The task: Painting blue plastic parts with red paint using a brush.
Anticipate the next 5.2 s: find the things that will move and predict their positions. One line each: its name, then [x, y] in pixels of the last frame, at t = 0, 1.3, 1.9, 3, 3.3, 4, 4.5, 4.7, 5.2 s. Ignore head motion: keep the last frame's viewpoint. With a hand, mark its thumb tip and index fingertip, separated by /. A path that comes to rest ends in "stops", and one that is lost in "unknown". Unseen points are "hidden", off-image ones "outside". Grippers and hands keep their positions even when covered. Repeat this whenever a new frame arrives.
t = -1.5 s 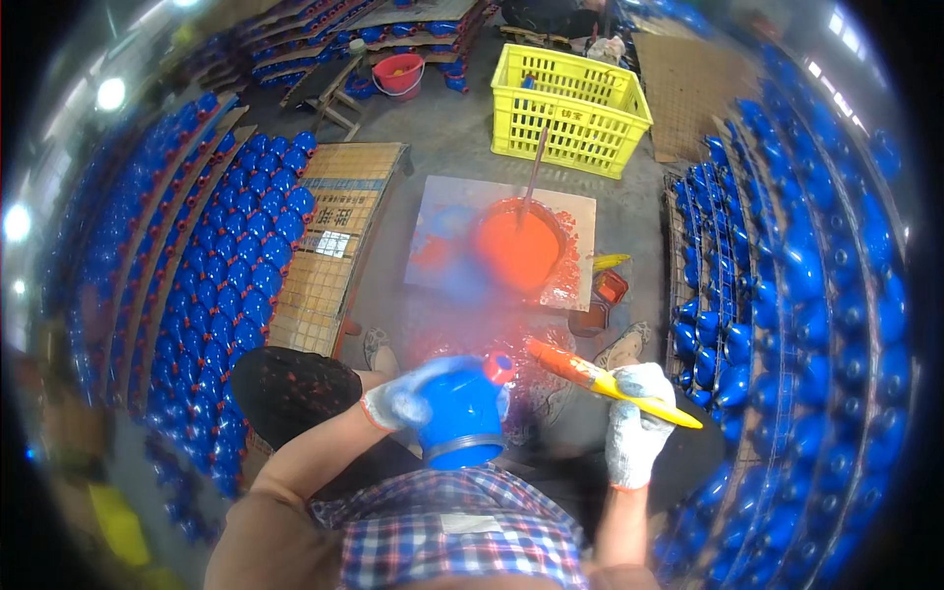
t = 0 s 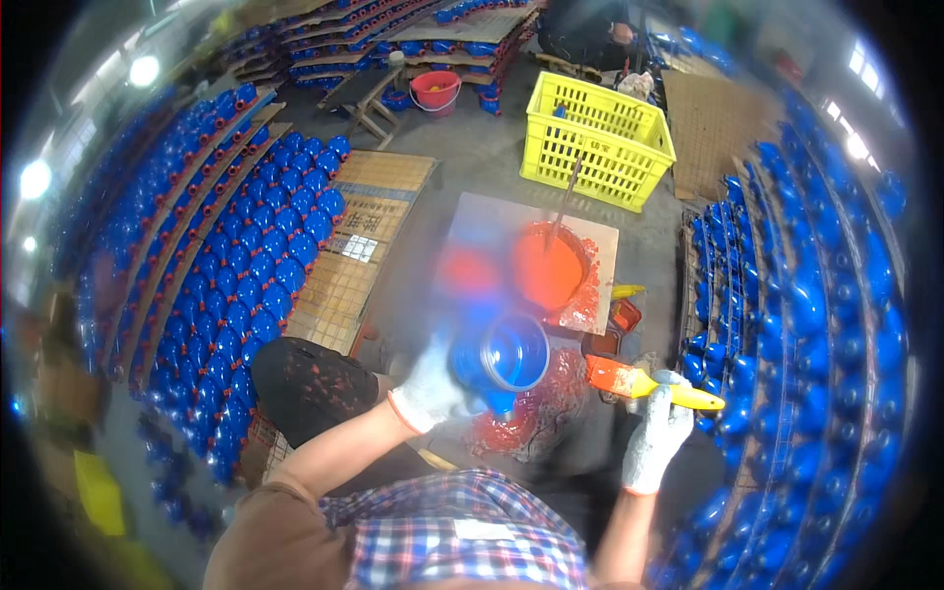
blue plastic part with spouts: [499, 358] [494, 326] [523, 390] [513, 338] [507, 310] [521, 374] [505, 371] [502, 381] [504, 360]
yellow-handled paintbrush: [649, 385] [605, 303] [587, 312] [569, 389] [573, 396] [595, 294] [600, 357] [604, 364] [605, 366]
left hand: [439, 305]/[497, 323] [496, 366]/[495, 282] [494, 415]/[517, 428] [503, 291]/[519, 301] [483, 277]/[521, 298] [515, 377]/[532, 343] [517, 384]/[515, 339] [500, 347]/[519, 349] [515, 345]/[556, 364]
right hand: [665, 386]/[664, 375] [611, 299]/[614, 296] [589, 303]/[581, 305] [552, 412]/[560, 405] [560, 419]/[568, 413] [584, 303]/[586, 301] [595, 364]/[592, 348] [603, 377]/[606, 360] [605, 386]/[610, 371]

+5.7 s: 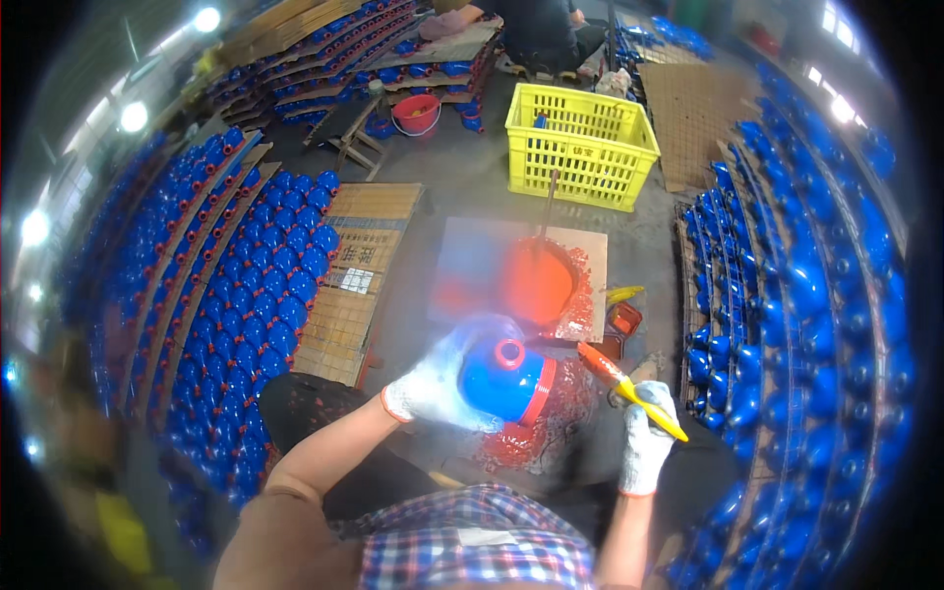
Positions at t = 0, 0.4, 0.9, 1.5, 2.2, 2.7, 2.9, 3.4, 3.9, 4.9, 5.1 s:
blue plastic part with spouts: [504, 378] [489, 367] [459, 324] [393, 288] [450, 281] [495, 278] [512, 281] [503, 285] [490, 283] [494, 282] [496, 288]
yellow-handled paintbrush: [628, 389] [626, 373] [552, 337] [551, 318] [526, 327] [496, 347] [503, 342] [492, 341] [476, 338] [468, 341] [465, 345]
silver spray can: hidden hidden hidden hidden hidden hidden hidden [612, 503] [615, 498] [667, 396] [577, 403]
left hand: [499, 425]/[509, 333] [479, 395]/[492, 331] [423, 290]/[464, 297] [361, 253]/[394, 251] [411, 243]/[468, 252] [510, 269]/[523, 269] [532, 294]/[529, 269] [523, 291]/[519, 278] [504, 278]/[512, 273] [472, 248]/[503, 250] [476, 261]/[505, 264]
right hand: [627, 408]/[638, 393] [629, 386]/[640, 368] [547, 353]/[551, 332] [552, 335]/[551, 316] [528, 350]/[515, 333] [568, 373]/[562, 351] [683, 435]/[693, 423] [605, 507]/[617, 523] [605, 514]/[628, 517] [696, 388]/[755, 353] [570, 404]/[603, 344]

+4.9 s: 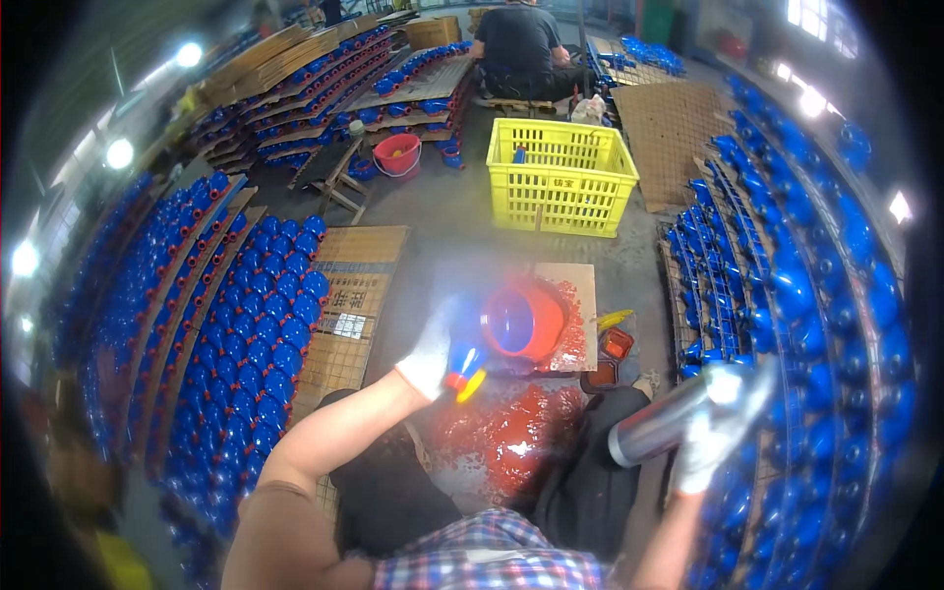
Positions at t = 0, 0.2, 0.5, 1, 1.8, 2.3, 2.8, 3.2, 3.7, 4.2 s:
blue plastic part with spouts: [494, 324] [496, 330] [491, 337] [494, 333] [479, 312] [476, 306] [464, 296] [452, 305] [364, 306] [298, 309]
yellow-handled paintbrush: [472, 383] [470, 387] [461, 395] [462, 389] [479, 366] [485, 360] [478, 360] [485, 363] [502, 347] [496, 312]
silver spray can: [671, 417] [585, 434] [547, 429] [567, 446] hidden hidden hidden hidden hidden hidden
left hand: [470, 292]/[500, 292] [474, 304]/[503, 306] [478, 306]/[506, 302] [474, 300]/[500, 295] [459, 278]/[490, 285] [447, 273]/[486, 276] [429, 275]/[472, 277] [414, 275]/[472, 274] [346, 288]/[388, 289] [260, 299]/[298, 296]
right hand: [699, 407]/[752, 365] [578, 436]/[606, 376] [532, 419]/[536, 356] [557, 445]/[574, 371] [684, 410]/[702, 394] [671, 407]/[690, 389] [679, 453]/[699, 442] [509, 387]/[509, 360] [506, 363]/[494, 346] [481, 322]/[479, 299]

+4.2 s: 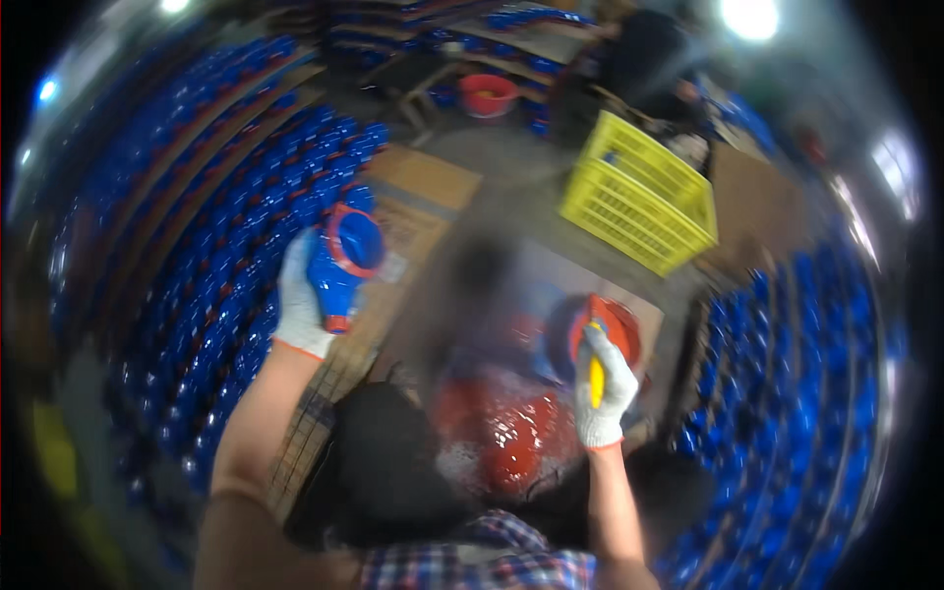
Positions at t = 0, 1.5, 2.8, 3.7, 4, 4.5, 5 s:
blue plastic part with spouts: [344, 257] [368, 189] hidden hidden hidden hidden hidden
yellow-handled paintbrush: [596, 351] [457, 281] [563, 314] [904, 298] [895, 298] [898, 366] [688, 410]
blue plastic part with spouts: hidden hidden hidden hidden hidden [858, 367] [556, 460]
left hand: [295, 230]/[348, 239] [382, 197]/[359, 183] [426, 368]/[421, 355] [419, 317]/[421, 310] [394, 325]/[395, 319] [332, 298]/[335, 280] [546, 418]/[575, 421]
right hand: [574, 354]/[583, 330] [439, 302]/[438, 284] [534, 334]/[533, 318] [895, 307]/[897, 298] [889, 303]/[889, 300] [875, 372]/[883, 367] [697, 417]/[678, 393]

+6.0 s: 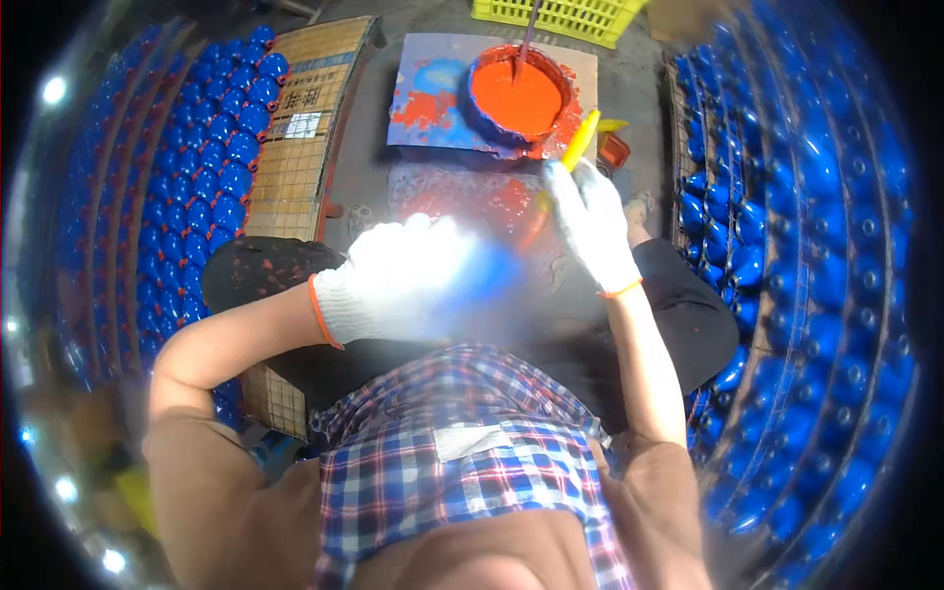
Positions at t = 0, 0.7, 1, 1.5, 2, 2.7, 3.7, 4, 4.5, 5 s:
yellow-handled paintbrush: [563, 170] [583, 247] [597, 256] [577, 235] [640, 254] [621, 239] [657, 226] [617, 151] [567, 111] [590, 146]
blue plastic part with spouts: [475, 277] [466, 273] [456, 290] [430, 263] [455, 263] [475, 249] [406, 126] [432, 161] [434, 152] [498, 212]
left hand: [442, 308]/[462, 243] [455, 300]/[458, 248] [430, 242]/[473, 256] [437, 225]/[500, 245] [460, 328]/[486, 234] [445, 281]/[472, 214] [292, 102]/[409, 92] [391, 84]/[458, 100] [428, 154]/[446, 130] [476, 252]/[509, 267]
right hand: [550, 181]/[553, 173] [561, 252]/[560, 237] [586, 268]/[587, 245] [582, 254]/[587, 233] [654, 253]/[657, 233] [609, 242]/[621, 218] [670, 229]/[668, 211] [625, 148]/[621, 144] [558, 109]/[572, 111] [602, 125]/[588, 139]

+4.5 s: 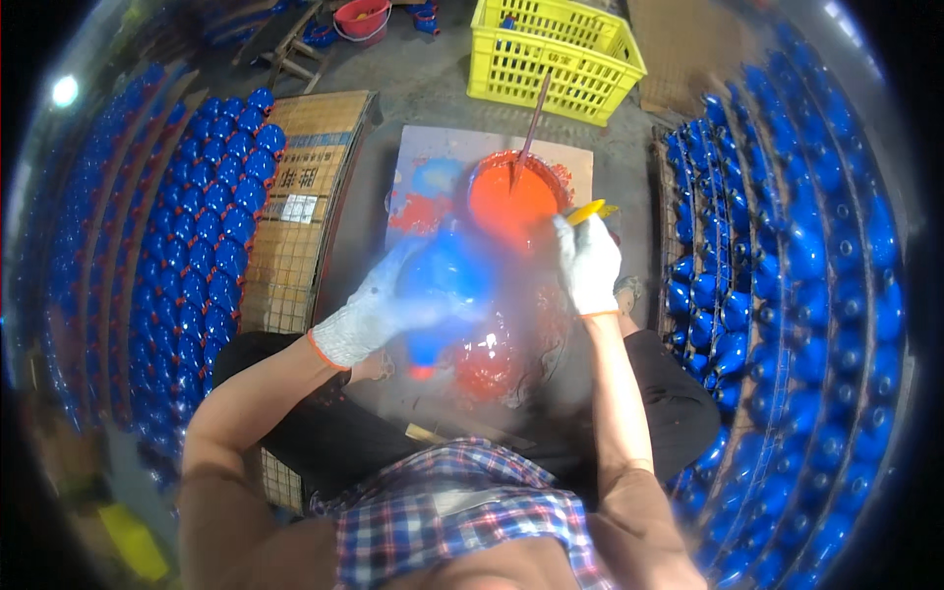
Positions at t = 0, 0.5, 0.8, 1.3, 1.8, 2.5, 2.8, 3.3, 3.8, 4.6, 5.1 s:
yellow-handled paintbrush: [568, 221] [589, 265] [604, 275] [601, 368] [567, 369] [577, 248] [586, 306] [593, 332] [584, 329] [628, 364] [630, 343]
blue plastic part with spouts: [443, 288] [500, 341] [508, 335] [491, 307] [485, 287] [499, 331] [493, 336] [472, 346] [458, 338] [498, 373] [473, 355]
left hand: [439, 302]/[453, 255] [478, 375]/[510, 397] [491, 377]/[523, 395] [496, 343]/[494, 270] [454, 237]/[494, 250] [480, 347]/[500, 295] [488, 357]/[500, 298] [485, 330]/[498, 316] [485, 334]/[519, 339] [495, 435]/[517, 333] [483, 377]/[474, 303]
right hand: [560, 220]/[573, 220] [603, 246]/[588, 256] [602, 272]/[599, 264] [577, 367]/[588, 354] [553, 393]/[563, 392] [568, 254]/[566, 249] [576, 308]/[572, 299] [586, 347]/[591, 326] [581, 348]/[587, 329] [630, 380]/[641, 361] [631, 352]/[644, 329]

